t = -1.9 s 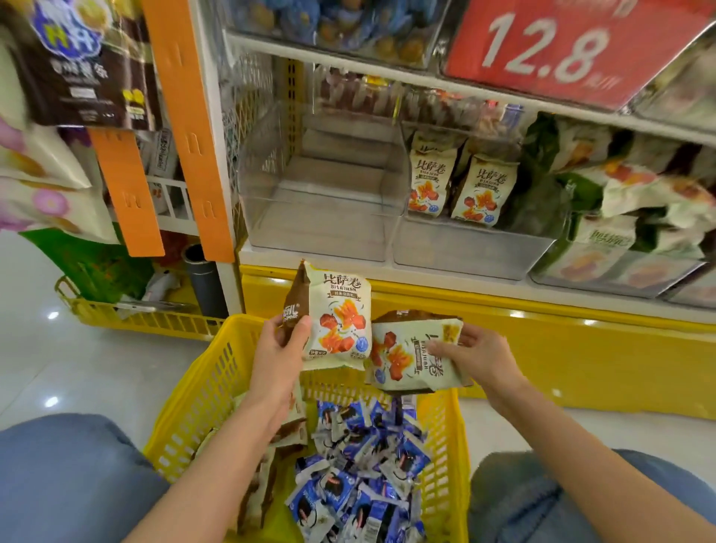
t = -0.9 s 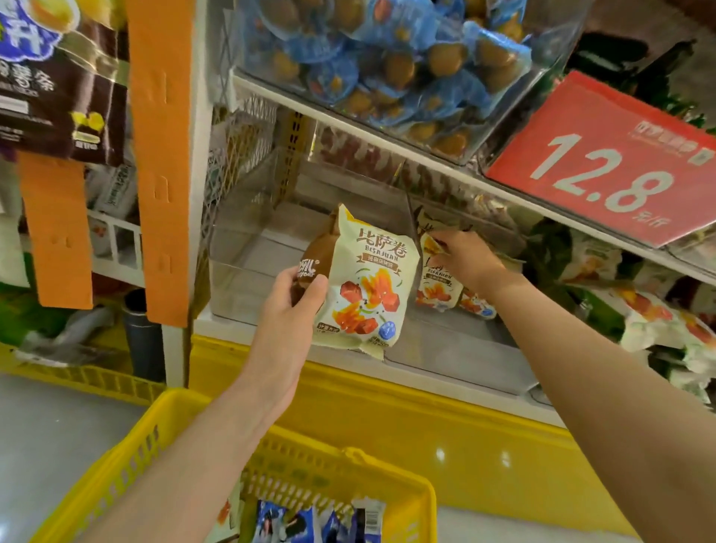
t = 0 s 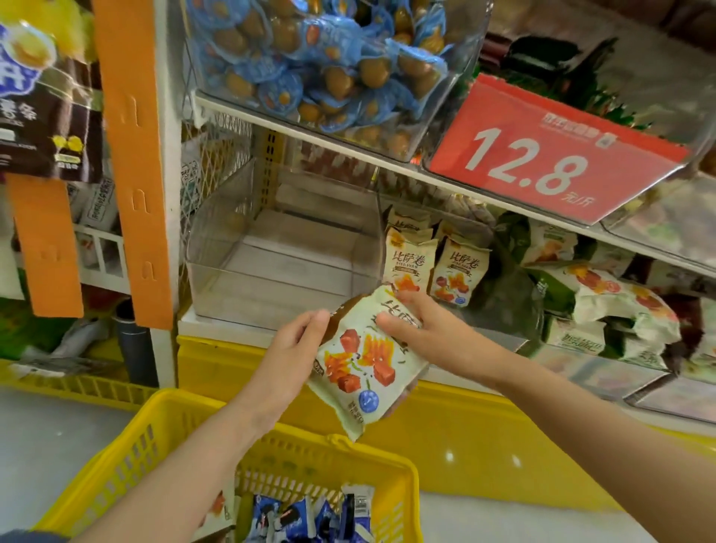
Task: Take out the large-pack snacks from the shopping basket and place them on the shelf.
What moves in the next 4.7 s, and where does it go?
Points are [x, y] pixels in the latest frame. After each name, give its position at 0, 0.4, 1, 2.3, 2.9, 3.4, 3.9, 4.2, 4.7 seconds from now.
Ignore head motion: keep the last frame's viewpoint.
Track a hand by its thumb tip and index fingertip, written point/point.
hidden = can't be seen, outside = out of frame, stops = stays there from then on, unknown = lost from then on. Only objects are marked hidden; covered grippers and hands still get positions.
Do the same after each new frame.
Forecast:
cream and brown pizza roll snack bag: [367, 358] [447, 374] [472, 293] [464, 296] stops
cream and brown pizza roll snack bag: outside outside outside outside outside outside outside outside [32, 481]
left hand: [329, 309]/[350, 323] [426, 316]/[435, 313] [436, 314]/[427, 313] [344, 407]/[348, 406] outside [32, 538]/outside [48, 500]/[95, 504] [77, 535]/[88, 495] [77, 486]/[68, 469]
right hand: [370, 314]/[381, 295] [467, 375]/[455, 337] [466, 288]/[482, 250] [386, 414]/[385, 401] outside outside [142, 504]/[153, 497] [124, 472]/[135, 480] [199, 507]/[222, 496]

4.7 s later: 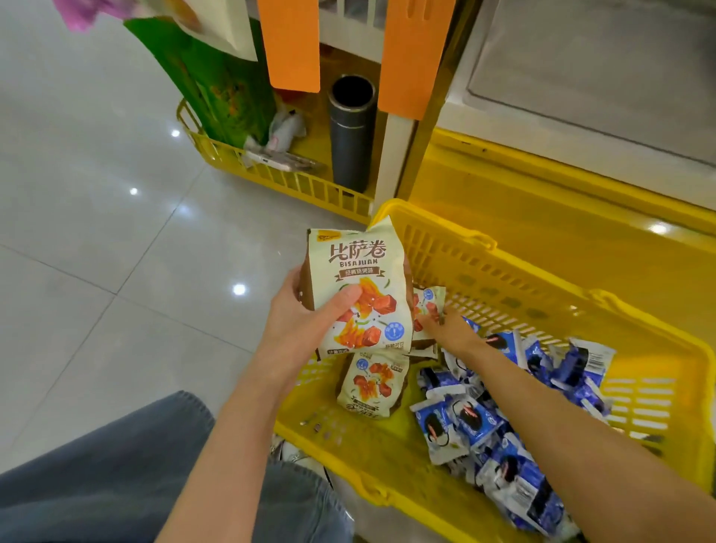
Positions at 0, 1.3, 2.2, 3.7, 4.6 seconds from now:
cream and brown pizza roll snack bag: [358, 291] [506, 384] outside outside outside
cream and brown pizza roll snack bag: [425, 313] [620, 338] outside outside outside
left hand: [360, 291]/[330, 266] [524, 352]/[480, 308] outside outside outside
right hand: [415, 315]/[429, 310] [659, 350]/[627, 337] outside outside outside

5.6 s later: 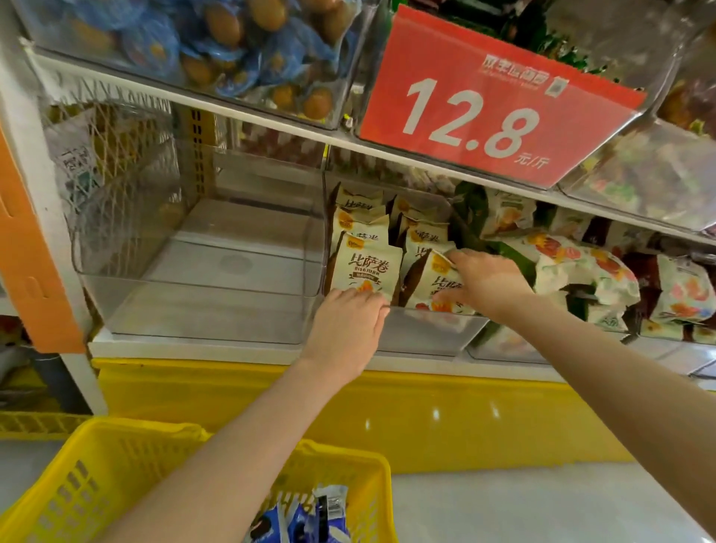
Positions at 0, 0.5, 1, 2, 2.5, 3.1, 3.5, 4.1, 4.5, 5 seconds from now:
cream and brown pizza roll snack bag: outside outside outside outside outside outside outside outside [207, 525] [325, 431]
left hand: [387, 301]/[388, 301] [384, 300]/[384, 305] [373, 332]/[375, 305] outside outside outside outside [11, 529]/outside outside [186, 443]/[150, 418]
right hand: [433, 290]/[443, 252] [430, 288]/[426, 241] [401, 366]/[411, 319] outside outside [93, 462]/[83, 470] outside/[160, 509] outside [180, 525]/[233, 485] [320, 438]/[311, 440]

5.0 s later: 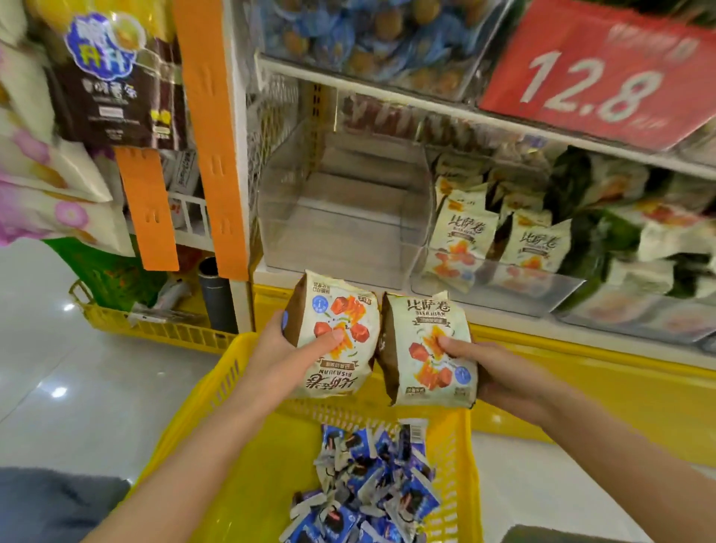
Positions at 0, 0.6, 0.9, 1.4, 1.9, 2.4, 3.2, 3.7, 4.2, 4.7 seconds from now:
cream and brown pizza roll snack bag: [333, 335] [383, 275] [393, 262] [393, 262] [399, 267] [443, 348] [505, 337] [627, 218] [541, 246] [528, 260]
cream and brown pizza roll snack bag: [430, 349] [476, 220] [476, 236] [474, 241] [463, 253] stops
left hand: [342, 329]/[317, 311] [393, 267]/[367, 249] [401, 255]/[376, 242] [401, 257]/[377, 243] [408, 256]/[386, 244] [457, 325]/[434, 287] [503, 343]/[500, 296] [497, 275]/[499, 241] [493, 276]/[490, 253] [493, 282]/[493, 251]
right hand: [434, 342]/[419, 353] [478, 226]/[490, 216] [470, 257]/[478, 235] [470, 226]/[481, 200] [447, 242]/[457, 215] [443, 328]/[452, 312] [514, 364]/[535, 272] [626, 224]/[659, 186] [545, 246]/[539, 204] [519, 261]/[526, 238]

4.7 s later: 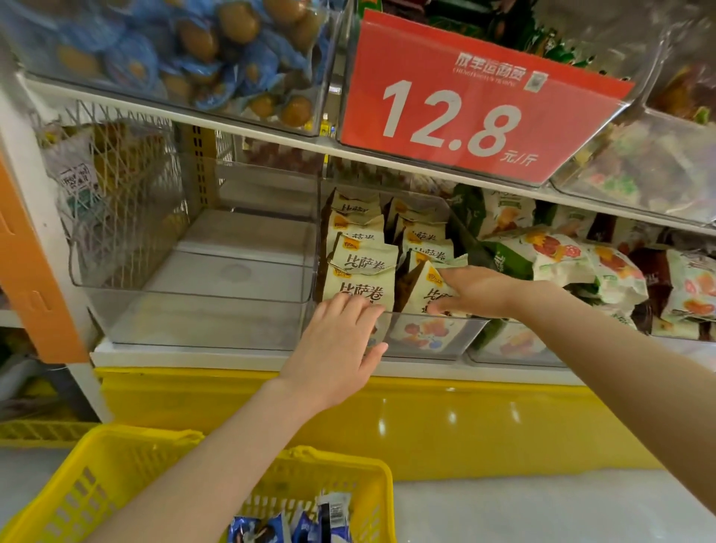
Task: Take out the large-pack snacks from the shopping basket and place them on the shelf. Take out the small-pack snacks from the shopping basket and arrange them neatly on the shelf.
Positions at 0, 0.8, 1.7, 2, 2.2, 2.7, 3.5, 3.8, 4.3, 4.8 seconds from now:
small blue Oreo packet: hidden hidden hidden hidden hidden hidden outside outside outside [134, 482]
small blue Oreo packet: hidden hidden outside outside outside outside outside outside outside [63, 437]
left hand: [388, 339]/[387, 300] [357, 351]/[362, 319] outside outside outside outside outside outside outside [107, 429]/[84, 405]
right hand: [420, 304]/[428, 276] [412, 306]/[424, 275] outside outside outside outside outside outside outside [109, 498]/[116, 471]

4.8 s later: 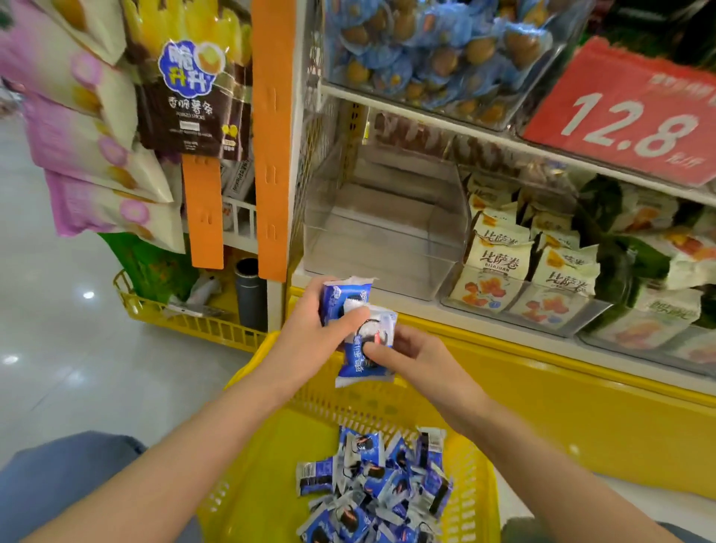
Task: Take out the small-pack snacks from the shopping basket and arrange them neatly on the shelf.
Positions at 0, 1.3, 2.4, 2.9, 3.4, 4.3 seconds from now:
small blue Oreo packet: [367, 343] [351, 191] [347, 209] [347, 209] [347, 209] [344, 188]
small blue Oreo packet: [345, 302] [292, 224] [325, 258] [396, 195] [383, 200] hidden
left hand: [362, 305]/[354, 288] [297, 221]/[292, 205] [324, 267]/[323, 239] [354, 229]/[357, 212] [349, 225]/[344, 243] [348, 227]/[347, 240]
right hand: [362, 344]/[360, 333] [352, 191]/[362, 184] [333, 268]/[329, 259] [403, 187]/[404, 186] [390, 195]/[393, 191] [348, 191]/[346, 182]

